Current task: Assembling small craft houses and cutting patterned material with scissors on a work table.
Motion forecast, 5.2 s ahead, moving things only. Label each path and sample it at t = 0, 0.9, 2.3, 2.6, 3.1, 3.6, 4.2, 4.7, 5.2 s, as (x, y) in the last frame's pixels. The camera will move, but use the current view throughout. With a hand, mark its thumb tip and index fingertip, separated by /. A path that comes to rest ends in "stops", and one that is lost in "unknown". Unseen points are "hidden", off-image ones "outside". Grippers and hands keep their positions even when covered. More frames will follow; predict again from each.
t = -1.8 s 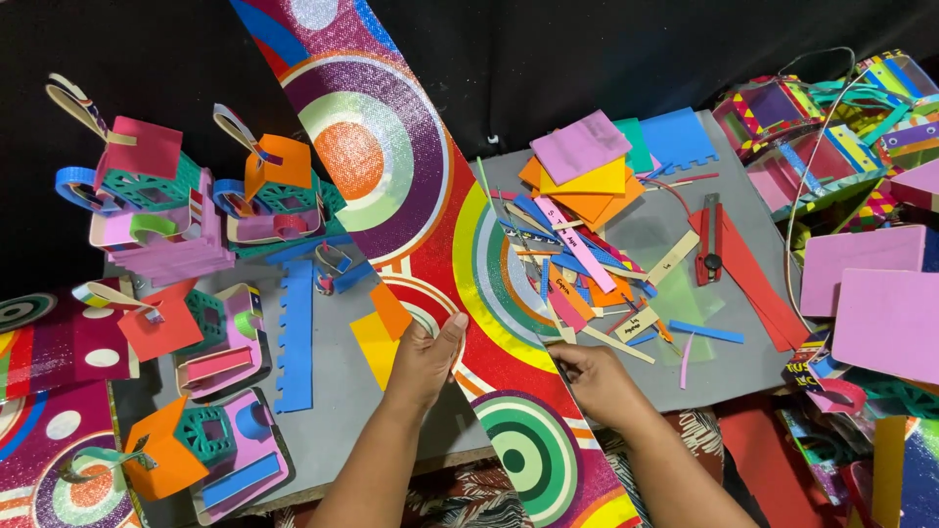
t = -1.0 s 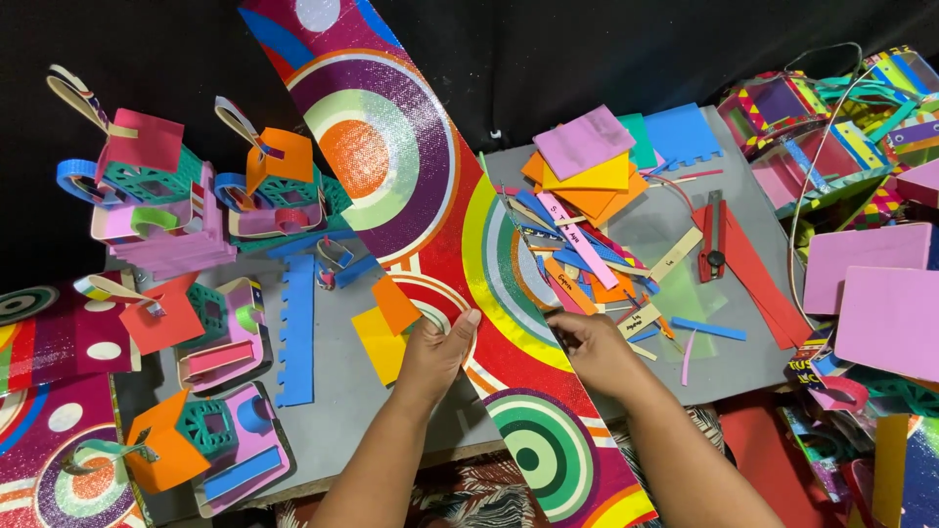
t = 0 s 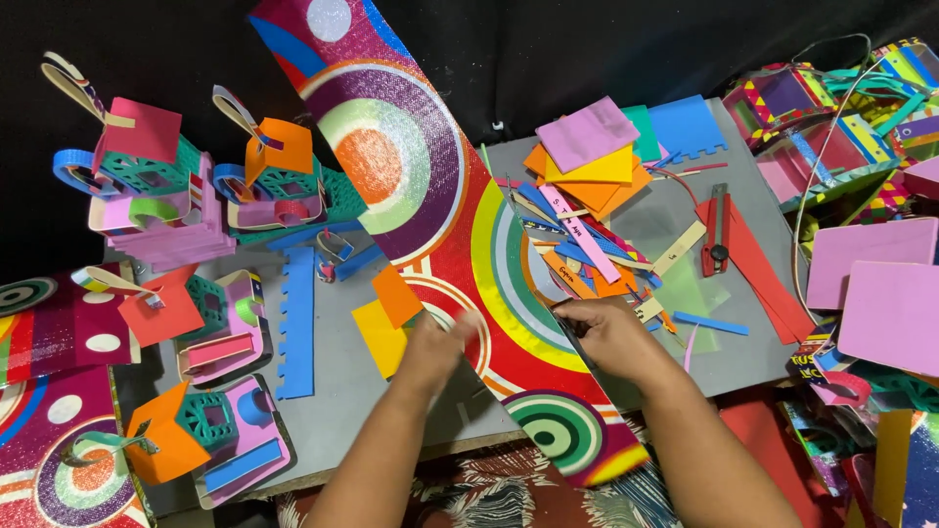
glossy circle-patterned sheet: (455, 271) (487, 305) (480, 305) (482, 309) (485, 312) (493, 318) (492, 321) (499, 341) (498, 347)
black-handled scissors: (568, 323) (595, 360) (589, 350) (589, 349) (586, 343) (588, 340) (602, 362) (594, 372) (587, 358)
left hand: (470, 311)/(475, 290) (484, 305)/(491, 291) (497, 336)/(501, 315) (494, 335)/(500, 325) (497, 343)/(505, 337) (507, 343)/(516, 338) (473, 320)/(478, 293) (480, 330)/(487, 307) (480, 335)/(489, 322)
right hand: (557, 345)/(545, 316) (573, 379)/(563, 351) (564, 370)/(558, 340) (564, 363)/(560, 336) (572, 357)/(569, 336) (573, 356)/(566, 330) (575, 381)/(565, 357) (592, 388)/(577, 369) (565, 376)/(559, 353)

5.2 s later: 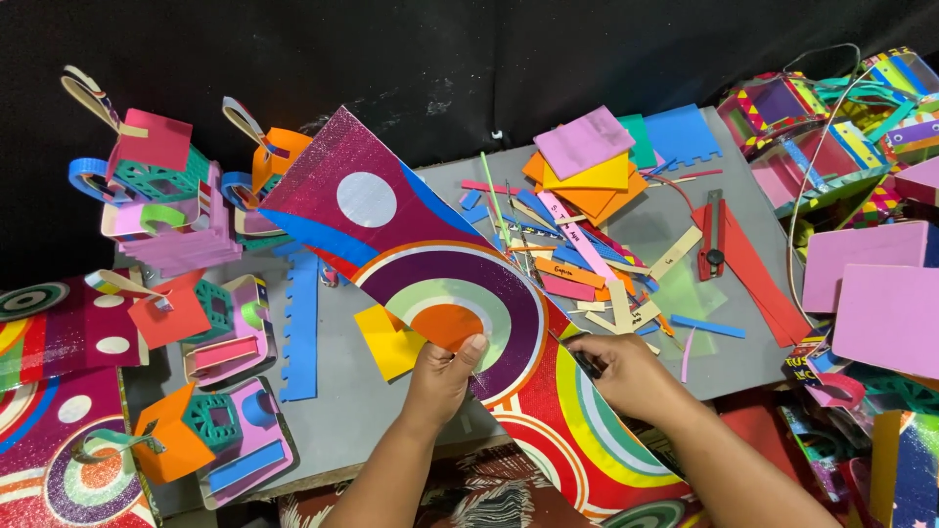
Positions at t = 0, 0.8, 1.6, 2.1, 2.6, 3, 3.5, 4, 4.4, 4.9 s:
glossy circle-patterned sheet: (496, 349) (491, 355) (495, 355) (502, 362) (503, 364) (511, 366) (514, 371) (515, 374) (518, 379) (517, 382)
black-handled scissors: (582, 359) (568, 346) (565, 333) (559, 338) (556, 336) (555, 325) (548, 317) (542, 310) (535, 304) (545, 315)
left hand: (478, 338)/(487, 325) (480, 350)/(489, 338) (491, 353)/(500, 336) (439, 309)/(447, 289) (439, 318)/(446, 298) (448, 320)/(453, 300) (452, 331)/(457, 314) (459, 336)/(463, 322) (469, 331)/(477, 328) (397, 292)/(410, 250)
right hand: (561, 377)/(556, 354) (546, 375)/(537, 338) (546, 362)/(540, 335) (546, 362)/(528, 330) (558, 356)/(531, 331) (541, 349)/(528, 324) (529, 340)/(521, 316) (531, 324)/(518, 307) (535, 320)/(510, 301) (538, 323)/(521, 303)

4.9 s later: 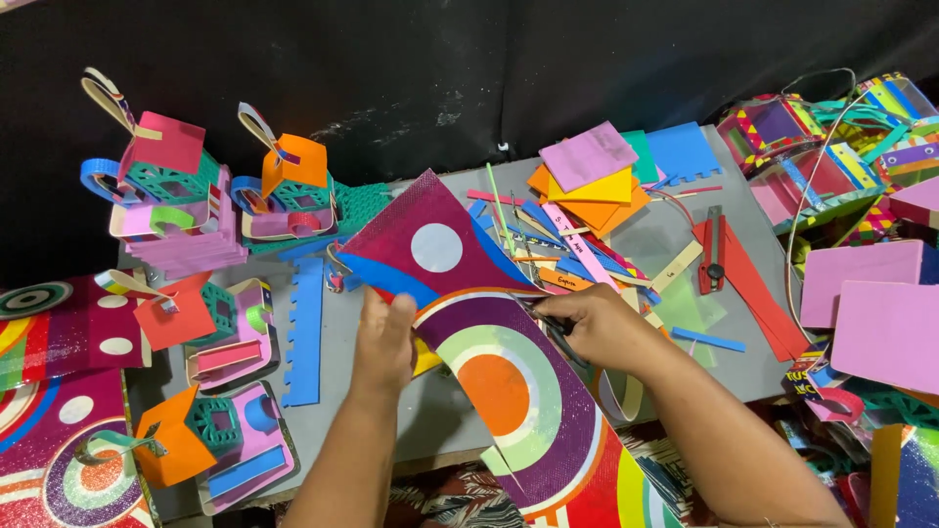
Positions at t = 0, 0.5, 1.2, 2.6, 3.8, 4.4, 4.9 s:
glossy circle-patterned sheet: (525, 390) (538, 397) (550, 408) (564, 421) (558, 420) (559, 428) (554, 436)
black-handled scissors: (552, 324) (545, 315) (538, 312) (522, 308) (510, 311) (502, 316) (505, 320)
left hand: (409, 298)/(421, 257) (437, 311)/(443, 283) (442, 315)/(463, 320) (480, 351)/(482, 347) (471, 318)/(479, 326) (475, 326)/(487, 330) (481, 326)/(476, 315)
right hand: (545, 332)/(528, 312) (525, 343)/(509, 314) (525, 339)/(511, 314) (519, 342)/(498, 315) (513, 323)/(488, 317) (524, 327)/(479, 315) (526, 328)/(486, 312)

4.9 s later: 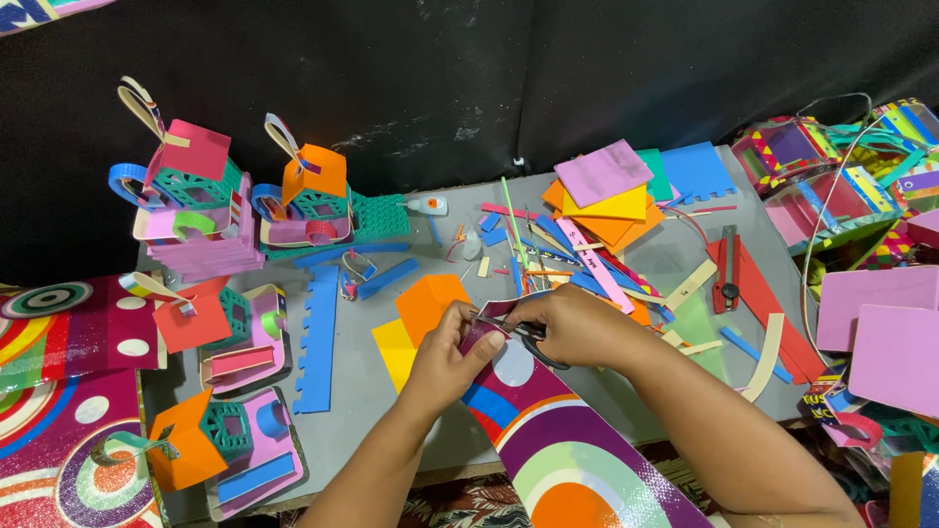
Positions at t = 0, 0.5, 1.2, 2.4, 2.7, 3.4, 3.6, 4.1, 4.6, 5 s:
black-handled scissors: (521, 333) (534, 341) (635, 349) (684, 336) (683, 342) (618, 370) (645, 335) (583, 255) (583, 272) (583, 272)
narrow patterned strip: hidden (588, 291) (603, 338) (681, 363) (678, 371) (592, 379) (560, 356) (513, 424) (519, 428) (560, 428)
left hand: (497, 338)/(492, 327) (495, 332)/(505, 328) (477, 347)/(478, 323) unknown
right hand: (542, 341)/(502, 325) (552, 354)/(540, 348) (612, 355)/(602, 329) (654, 336)/(659, 316) (646, 338)/(651, 320) (603, 383)/(580, 352) (635, 341)/(626, 315) (588, 280)/(570, 249) (519, 347)/(520, 331) (475, 415)/(462, 406)

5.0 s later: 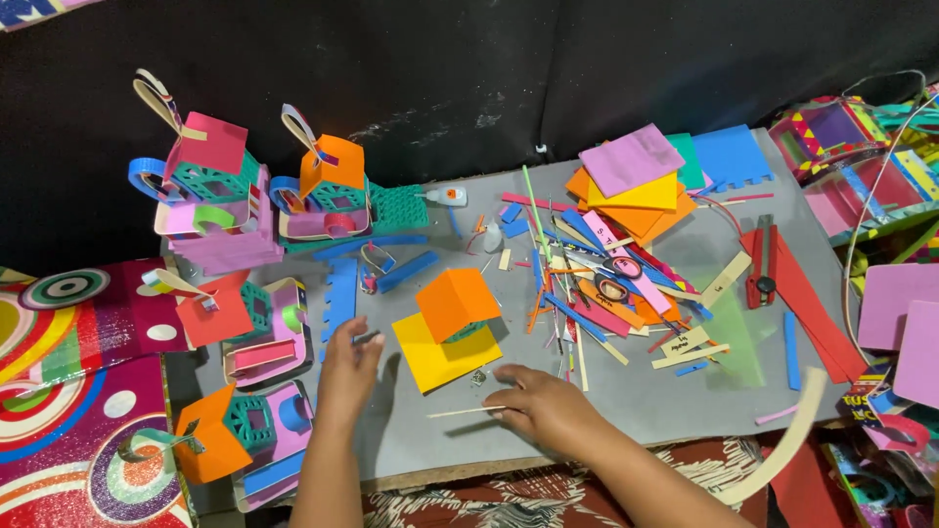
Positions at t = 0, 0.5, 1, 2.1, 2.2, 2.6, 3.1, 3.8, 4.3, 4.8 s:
narrow patterned strip: (587, 433) (586, 437) (571, 460) hidden hidden (666, 274) (646, 271) stops
teal house with orange roof and yellow base: (455, 320) (460, 316) (440, 324) (400, 298) (411, 289) (419, 283) (416, 309) (439, 244) (448, 242) (425, 240)
translucent glue bottle: (491, 239) (491, 239) (491, 239) (491, 239) (491, 239) (491, 239) (498, 242) (539, 281) (545, 268) (579, 237)
left hand: (381, 341)/(367, 321) (436, 361)/(429, 341) (432, 371)/(422, 344) (412, 342)/(433, 324) (424, 331)/(442, 314) (437, 325)/(442, 298) (437, 356)/(438, 340) (463, 287)/(391, 257) (460, 289)/(441, 270) (436, 283)/(420, 266)
right hand: (499, 417)/(485, 408) (496, 399)/(481, 367) (512, 375)/(534, 375) (854, 49)/(838, 41) unknown

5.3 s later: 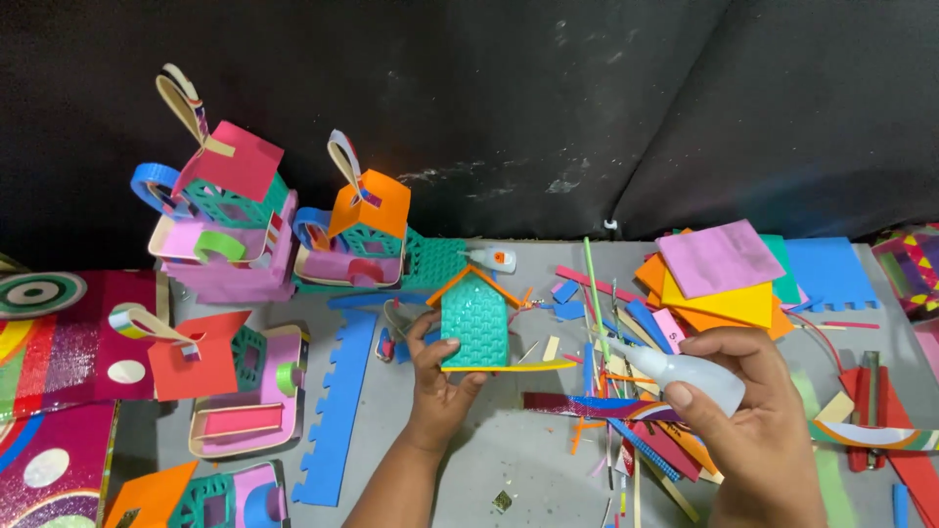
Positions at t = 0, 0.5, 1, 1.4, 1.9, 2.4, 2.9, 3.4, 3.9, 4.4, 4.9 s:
translucent glue bottle: (690, 380) (659, 387) (633, 404) (633, 407) (632, 409) (630, 409) (627, 412) (628, 417) stops
right hand: (669, 380)/(688, 350) (632, 379)/(640, 359) (607, 396)/(615, 374) (606, 396)/(613, 372) (604, 400)/(608, 377) (601, 402)/(606, 378) (599, 406)/(604, 381) stops

